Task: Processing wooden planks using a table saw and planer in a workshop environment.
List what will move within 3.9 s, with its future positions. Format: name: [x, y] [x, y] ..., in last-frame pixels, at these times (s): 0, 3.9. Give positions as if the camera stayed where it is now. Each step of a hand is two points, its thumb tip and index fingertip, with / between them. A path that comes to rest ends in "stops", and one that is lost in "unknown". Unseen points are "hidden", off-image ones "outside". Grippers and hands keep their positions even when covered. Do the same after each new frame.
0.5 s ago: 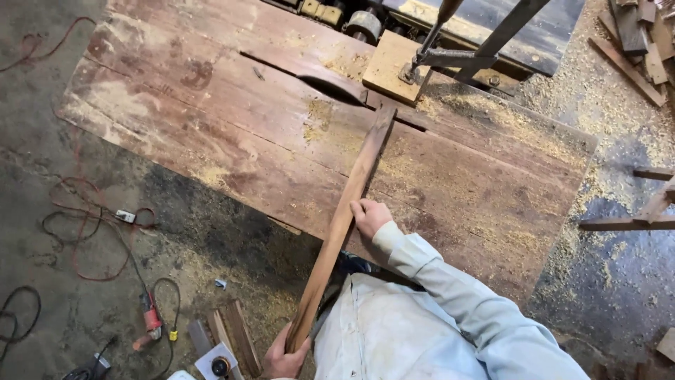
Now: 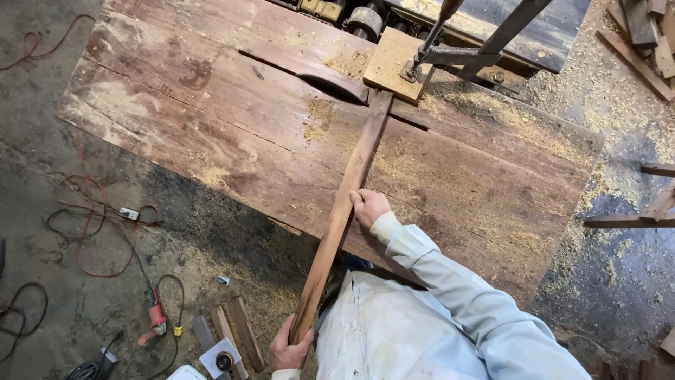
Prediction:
long narrow wooden plank: [342, 214] [482, 178]
left hand: [311, 330]/[295, 315] [563, 243]/[552, 229]
right hand: [352, 193]/[362, 207] [478, 179]/[454, 144]

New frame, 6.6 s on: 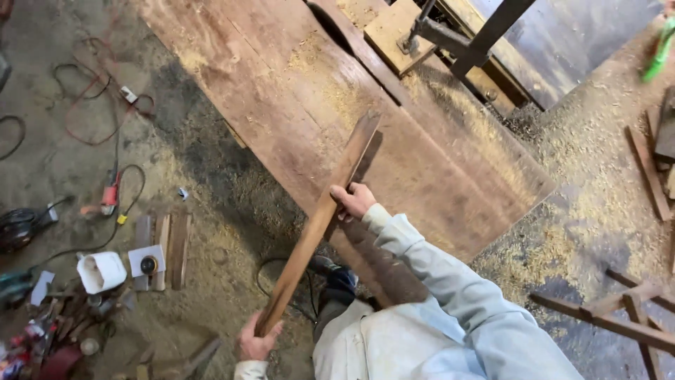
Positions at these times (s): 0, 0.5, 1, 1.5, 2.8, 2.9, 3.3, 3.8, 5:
long narrow wooden plank: [319, 222] [292, 192] [249, 149] [365, 240] [284, 149] [283, 148] [280, 145] [276, 143] [272, 138]
left hand: [281, 322]/[264, 311] [233, 274]/[223, 257] [205, 239]/[205, 230] [255, 290]/[269, 273] [207, 225]/[202, 208] [206, 224]/[200, 207] [204, 222]/[198, 203] [202, 219]/[194, 201] [195, 215]/[189, 197]
right hand: [331, 189]/[340, 199] [317, 168]/[328, 180] [270, 155]/[278, 160] [299, 215]/[299, 217] [310, 119]/[320, 130] [309, 118]/[319, 128] [306, 115]/[317, 125] [303, 112]/[312, 122] [299, 108]/[308, 117]

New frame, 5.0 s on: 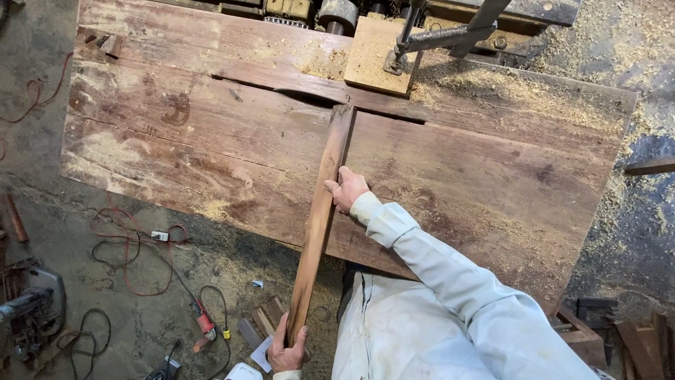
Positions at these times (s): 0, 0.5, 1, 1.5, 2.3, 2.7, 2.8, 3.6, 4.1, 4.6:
long narrow wooden plank: [319, 220] [309, 226] [366, 269] [455, 337] outside outside outside outside outside outside
right hand: [326, 182]/[340, 185] [311, 190]/[326, 185] [347, 280]/[360, 246] [473, 312]/[473, 302] outside outside outside outside outside outside

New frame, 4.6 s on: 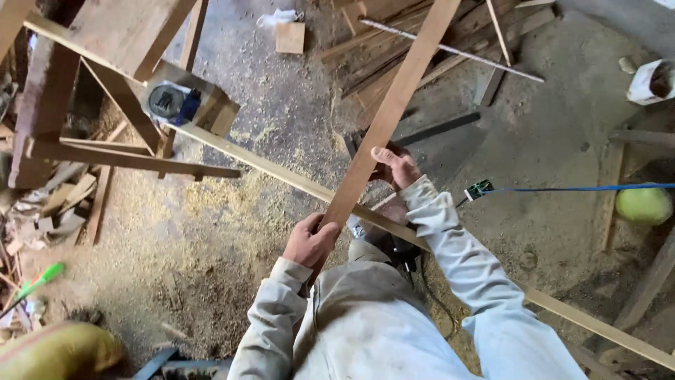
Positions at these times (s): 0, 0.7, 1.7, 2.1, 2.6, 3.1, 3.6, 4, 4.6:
long narrow wooden plank: [384, 127] [355, 114] outside outside outside outside outside outside outside
left hand: [340, 224]/[337, 222] [314, 263]/[305, 258] outside outside outside outside outside outside outside
right hand: [373, 148]/[375, 141] [312, 195]/[297, 215] [238, 366]/[200, 376] outside outside outside outside outside outside

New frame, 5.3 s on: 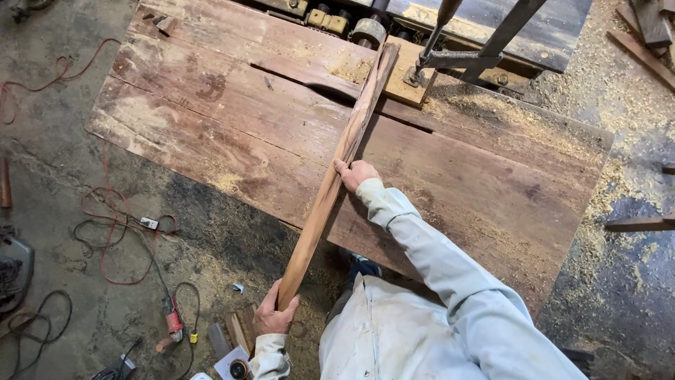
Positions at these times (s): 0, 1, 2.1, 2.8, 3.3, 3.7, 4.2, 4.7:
long narrow wooden plank: [337, 176] [328, 172] [358, 241] [461, 213] [469, 199] [467, 211] [473, 214] [473, 215]
short split wood offcut: hidden hidden [363, 67] [363, 67] [363, 67] [363, 61] [356, 59] [358, 29]
left hand: [296, 298]/[280, 279] [285, 292]/[269, 276] [329, 346]/[326, 327] [460, 315]/[447, 314] [480, 249]/[452, 240] [470, 250]/[455, 241] [477, 255]/[462, 242] [477, 254]/[461, 243]
right hand: [334, 160]/[351, 177] [323, 158]/[340, 177] [365, 224]/[361, 210] [552, 159]/[554, 161] outside [404, 28]/[385, 26] [375, 37]/[358, 43] [376, 7]/[355, 13]

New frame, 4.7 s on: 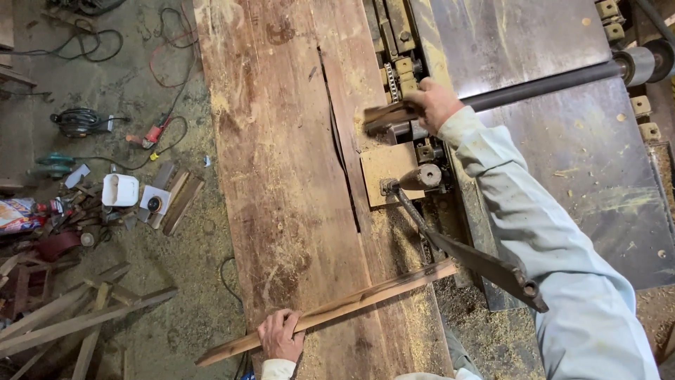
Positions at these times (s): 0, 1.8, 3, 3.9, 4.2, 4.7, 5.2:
long narrow wooden plank: [332, 310] [445, 339] outside outside outside outside outside
left hand: [301, 332]/[299, 315] outside outside outside outside outside outside
right hand: [420, 117]/[404, 102] outside [610, 301]/[588, 314] [629, 307]/[585, 310] [621, 305]/[582, 318] [649, 342]/[587, 320] outside/[623, 335]

